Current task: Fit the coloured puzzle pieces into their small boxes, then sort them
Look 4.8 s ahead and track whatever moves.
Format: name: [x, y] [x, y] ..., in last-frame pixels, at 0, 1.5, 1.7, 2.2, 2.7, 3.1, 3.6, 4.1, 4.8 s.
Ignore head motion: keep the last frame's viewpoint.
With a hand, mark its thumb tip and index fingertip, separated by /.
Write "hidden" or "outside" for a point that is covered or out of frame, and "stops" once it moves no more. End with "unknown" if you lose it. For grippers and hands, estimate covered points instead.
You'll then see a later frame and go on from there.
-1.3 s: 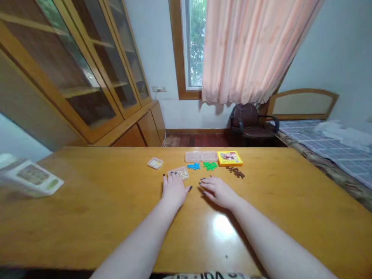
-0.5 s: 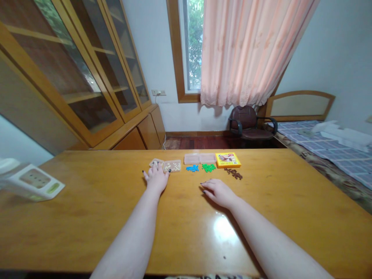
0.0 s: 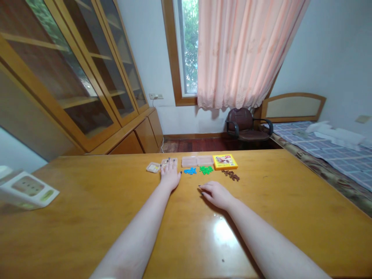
clear hinged plastic box: [189, 161] [191, 179] [192, 179] [194, 181] [194, 182] [194, 183] [198, 182] [195, 186] [194, 186]
pile of blue puzzle pieces: [190, 171] [195, 194] stops
left hand: [180, 172]/[175, 161] [195, 194]/[193, 178] [196, 194]/[193, 178] [199, 198]/[196, 182] [191, 190]/[188, 177] [190, 189]/[188, 175] [194, 187]/[191, 173] [199, 193]/[194, 177] [199, 191]/[193, 175]
right hand: [203, 193]/[199, 190] [203, 194]/[200, 180] [202, 196]/[197, 187] [202, 200]/[200, 199] [204, 189]/[201, 181] [204, 190]/[200, 180] [203, 188]/[203, 173] [202, 193]/[196, 185] [202, 191]/[197, 186]

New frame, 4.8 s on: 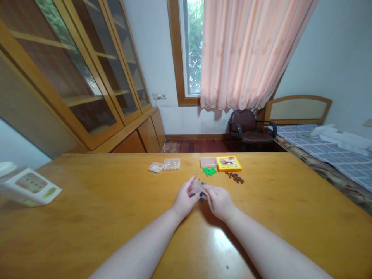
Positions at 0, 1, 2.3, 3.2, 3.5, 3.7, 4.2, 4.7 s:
clear hinged plastic box: [198, 188] [208, 196] [197, 181] stops
left hand: [202, 193]/[196, 176] [199, 203]/[202, 185] [191, 187]/[192, 181] [186, 195]/[189, 195] [187, 195]/[187, 196] [186, 194]/[186, 196] [188, 185]/[191, 180] [187, 189]/[189, 189]
right hand: [206, 193]/[200, 187] [221, 173]/[216, 176] [207, 190]/[203, 180] [210, 195]/[207, 194] [210, 196]/[209, 199] [210, 196]/[210, 199] [208, 188]/[207, 189] [210, 184]/[207, 180]

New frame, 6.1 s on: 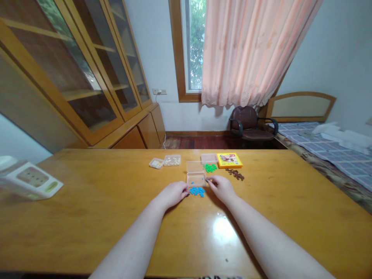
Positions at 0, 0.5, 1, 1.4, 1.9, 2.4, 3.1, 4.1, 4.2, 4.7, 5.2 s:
left hand: [188, 193]/[186, 195] [187, 181]/[189, 179] [189, 192]/[191, 192] [189, 193]/[189, 193] [188, 194]/[188, 194] [189, 183]/[190, 182] [191, 194]/[190, 195] [195, 195]/[195, 195] [195, 196]/[195, 196] [194, 193]/[193, 194] [198, 193]/[199, 192]
right hand: [208, 181]/[206, 181] [207, 189]/[205, 190] [206, 193]/[203, 193] [207, 193]/[206, 195] [207, 192]/[207, 195] unknown

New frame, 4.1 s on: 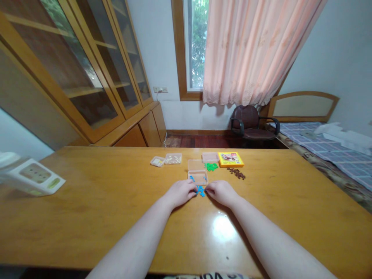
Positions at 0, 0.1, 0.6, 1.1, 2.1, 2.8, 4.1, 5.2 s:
right hand: [208, 190]/[207, 192] [208, 190]/[207, 191] [208, 190]/[208, 193] [208, 189]/[208, 192] [206, 195]/[205, 195] [208, 195]/[206, 196] [217, 177]/[216, 173] [208, 182]/[205, 181]

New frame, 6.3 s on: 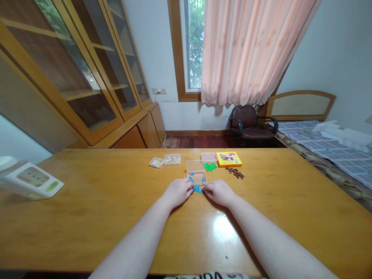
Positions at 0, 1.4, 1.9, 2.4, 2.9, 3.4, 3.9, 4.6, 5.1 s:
left hand: [192, 190]/[194, 188] [194, 192]/[198, 189] [194, 193]/[197, 191] [195, 194]/[196, 193] [195, 193]/[196, 191] [192, 182]/[193, 182] [195, 190]/[197, 190] stops
right hand: [205, 191]/[206, 194] [202, 196]/[198, 193] [202, 196]/[199, 195] [202, 195]/[203, 197] [204, 183]/[202, 182] [200, 192]/[200, 192] [200, 196]/[198, 196] [202, 194]/[202, 196] [206, 182]/[204, 181]

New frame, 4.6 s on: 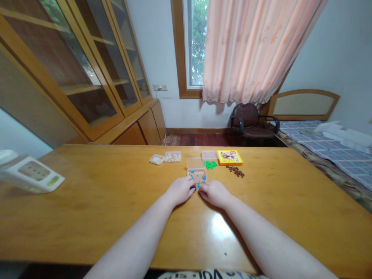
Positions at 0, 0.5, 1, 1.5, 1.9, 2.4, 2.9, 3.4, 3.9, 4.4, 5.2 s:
left hand: [194, 189]/[195, 188] [197, 188]/[195, 190] [191, 177]/[192, 176] [189, 188]/[190, 187] [188, 188]/[189, 188] [188, 189]/[188, 189] [190, 184]/[190, 184] [189, 188]/[190, 188] [189, 188]/[189, 190] [190, 185]/[191, 184] [190, 182]/[192, 181]
right hand: [201, 192]/[202, 193] [206, 179]/[204, 178] [203, 190]/[202, 190] [202, 193]/[199, 192] [203, 191]/[202, 193] [206, 180]/[204, 179] [205, 184]/[202, 183] [205, 193]/[203, 192] stops

